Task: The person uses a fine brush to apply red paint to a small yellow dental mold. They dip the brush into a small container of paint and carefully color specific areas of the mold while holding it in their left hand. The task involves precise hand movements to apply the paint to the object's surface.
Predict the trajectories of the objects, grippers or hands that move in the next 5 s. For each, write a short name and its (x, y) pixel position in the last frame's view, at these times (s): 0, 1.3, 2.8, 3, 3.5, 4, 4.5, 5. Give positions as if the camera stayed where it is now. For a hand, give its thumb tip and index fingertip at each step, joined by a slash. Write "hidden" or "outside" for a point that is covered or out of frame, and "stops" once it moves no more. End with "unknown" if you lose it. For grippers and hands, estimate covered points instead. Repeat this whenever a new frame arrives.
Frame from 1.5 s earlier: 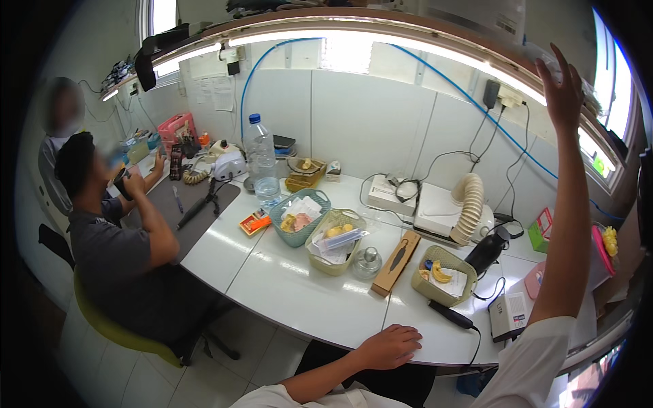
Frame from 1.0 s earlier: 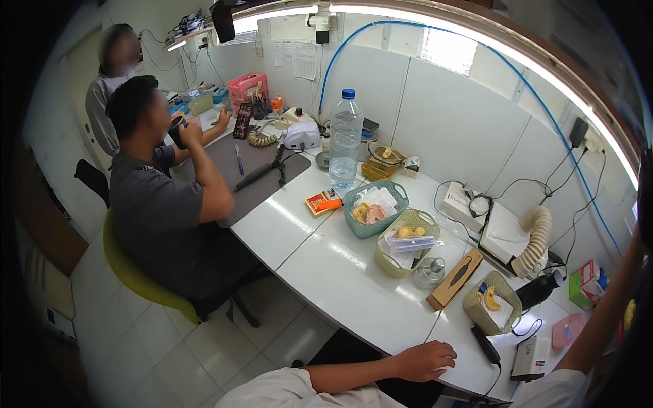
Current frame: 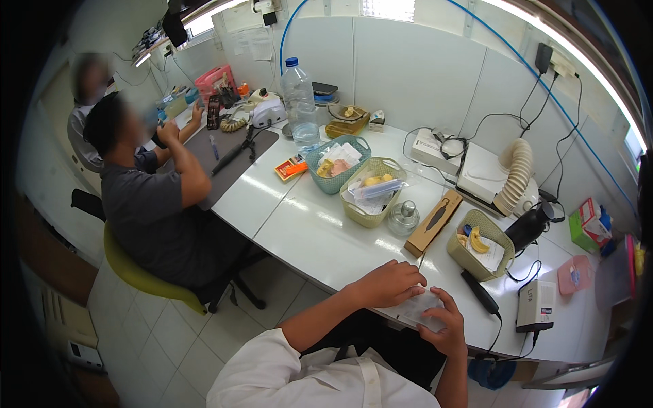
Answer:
clear plastic compartment box: (416, 308) (414, 300) (407, 303) (408, 304) (410, 304) (410, 299) (416, 295) (420, 290)
left hand: (416, 297)/(420, 287) (395, 322)/(407, 320) (384, 337)/(394, 336) (387, 337)/(396, 335) (393, 336)/(400, 332) (395, 335)/(403, 332) (409, 336)/(412, 331) (418, 330)/(419, 326)
right hand: (421, 329)/(424, 314) (414, 326)/(441, 289) (431, 325)/(432, 320) (431, 330)/(433, 330) (432, 330)/(434, 330) (432, 331)/(433, 325) (437, 321)/(437, 317) (440, 315)/(441, 313)

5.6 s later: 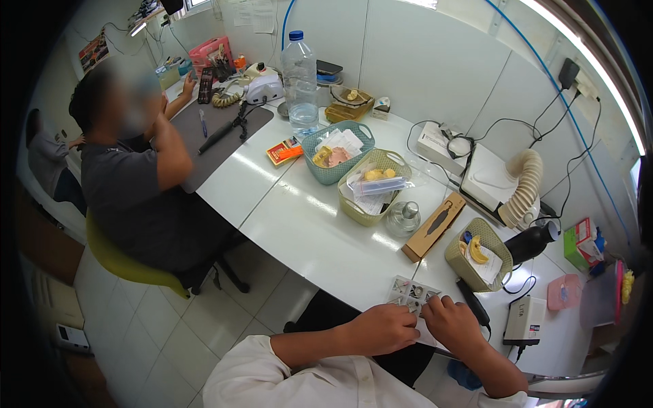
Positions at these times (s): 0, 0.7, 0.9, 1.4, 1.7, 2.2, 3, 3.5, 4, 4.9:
clear plastic compartment box: (412, 298) (424, 297) (444, 294) (442, 298) (444, 296) (441, 296) (439, 295) (431, 292) (434, 276) (434, 276)
small metal dental bur: hidden hidden hidden (470, 311) (442, 312) (442, 314) (442, 316) (442, 316) (442, 316) (436, 307)
left hand: (411, 343)/(412, 338) (408, 340)/(414, 333) (419, 320)/(429, 310) (415, 318)/(424, 292) (416, 315)/(425, 291) (418, 291)/(413, 284) (405, 321)/(418, 284) (401, 317)/(413, 286) (410, 348)/(423, 342) (417, 332)/(431, 327)
right hand: (433, 320)/(435, 319) (430, 317)/(433, 316) (464, 309)/(466, 308) (471, 316)/(471, 310) (443, 322)/(446, 314) (426, 322)/(435, 311) (459, 309)/(469, 297) (474, 256)/(481, 243) (482, 300)/(487, 295) (480, 244)/(481, 238)

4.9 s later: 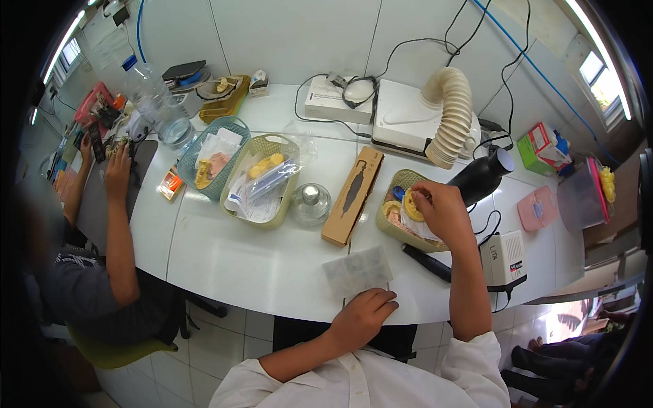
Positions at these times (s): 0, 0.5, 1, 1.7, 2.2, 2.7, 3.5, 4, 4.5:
clear plastic compartment box: (357, 271) (357, 271) (357, 271) (357, 271) (357, 271) (356, 275) (351, 287) (623, 153) hidden
small metal dental bur: (389, 287) hidden hidden (375, 259) (374, 257) (374, 259) (383, 284) (387, 297) hidden
left hand: (382, 314)/(395, 305) (384, 314)/(393, 306) (353, 296)/(364, 295) (369, 284)/(378, 281) (366, 281)/(373, 274) (356, 296)/(353, 266) (349, 302)/(339, 269) (492, 223)/(537, 68) unknown
right hand: (417, 197)/(417, 188) (420, 192)/(418, 185) (427, 245)/(427, 237) (413, 195)/(414, 185) (410, 200)/(411, 183) (407, 198)/(416, 188) (374, 280)/(376, 272) (385, 302)/(387, 297) (379, 307)/(380, 304)

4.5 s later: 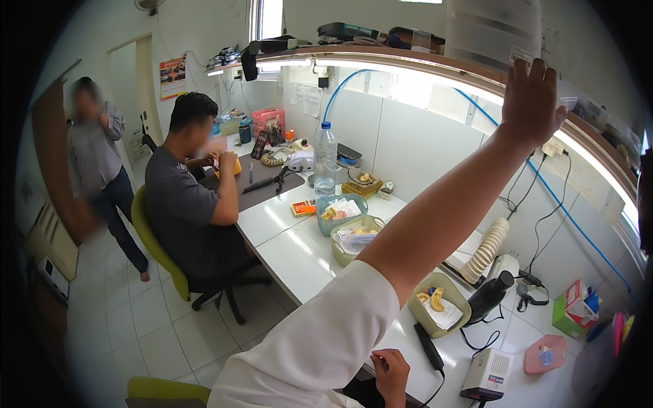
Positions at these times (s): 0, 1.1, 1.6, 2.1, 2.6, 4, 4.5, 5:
left hand: (560, 108)/(548, 75) (579, 118)/(564, 71) unknown
right hand: (373, 358)/(376, 354) (376, 353)/(378, 348) (389, 345)/(392, 340) (404, 338)/(404, 332) (413, 331)/(419, 322) (89, 219)/(87, 216) (117, 159)/(117, 156) (152, 146)/(155, 145)

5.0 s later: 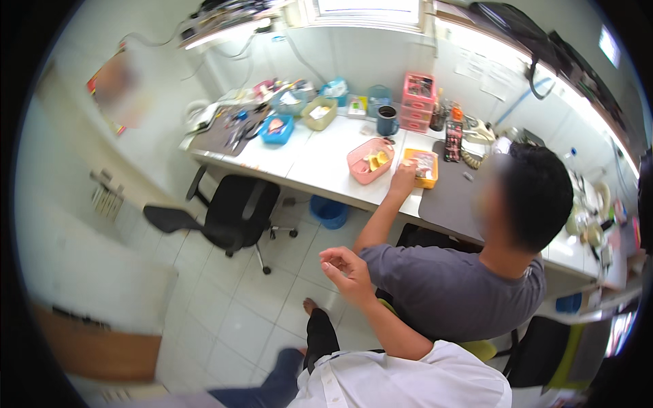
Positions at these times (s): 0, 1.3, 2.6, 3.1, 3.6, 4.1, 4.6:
fine black paintbrush: hidden hidden (369, 104) (351, 115) (350, 118) stops
left hand: (298, 370)/(301, 369) (275, 217)/(275, 219) (361, 118)/(362, 126) (351, 118)/(350, 129) (349, 121)/(348, 131) stops
right hand: (323, 265)/(322, 256) (460, 116)/(468, 114) (382, 93)/(389, 86) (458, 113)/(463, 113) (457, 124)/(458, 124) (455, 129)/(455, 127) (461, 112)/(466, 110)

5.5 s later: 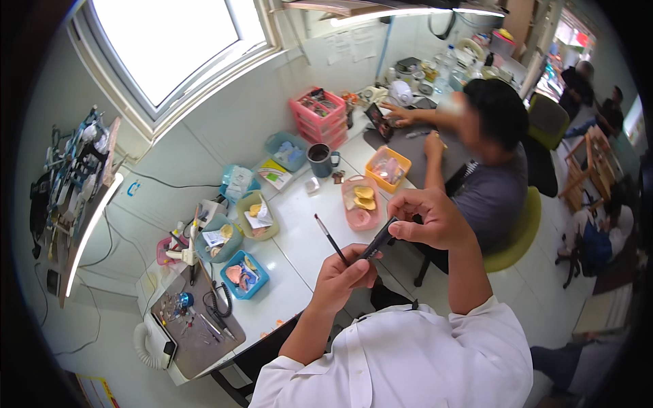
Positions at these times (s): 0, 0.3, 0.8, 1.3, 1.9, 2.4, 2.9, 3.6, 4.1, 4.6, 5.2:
fine black paintbrush: (334, 243) (433, 270) (561, 288) (583, 267) (594, 235) (588, 191) (566, 153) (532, 85) (521, 74) (546, 44) (528, 60)
dark lipstick-style paint tube: (371, 248) (465, 288) (563, 305) (582, 279) (602, 222) (589, 177) (552, 141) (518, 108) (512, 100) (513, 114) (506, 148)
black tube cap: (387, 230) (486, 268) (588, 304) (589, 275) (587, 255) (589, 210) (577, 162) (537, 75) (516, 62) hidden hidden
left hand: (359, 257)/(378, 252) (453, 290)/(458, 297) (563, 308)/(559, 316) (583, 280)/(579, 283) (604, 227)/(600, 232) (593, 181)/(590, 183) (554, 140)/(553, 144) (519, 106)/(519, 110) (513, 99)/(513, 102) (511, 110)/(512, 114) (505, 143)/(506, 147)
right hand: (394, 229)/(393, 222) (481, 274)/(479, 267) (589, 304)/(587, 298) (563, 301)/(563, 298) (588, 246)/(586, 245) (590, 202)/(586, 205) (576, 154)/(576, 160) (536, 74)/(535, 79) (518, 65)/(514, 65) (548, 48)/(544, 45) (536, 67)/(534, 63)

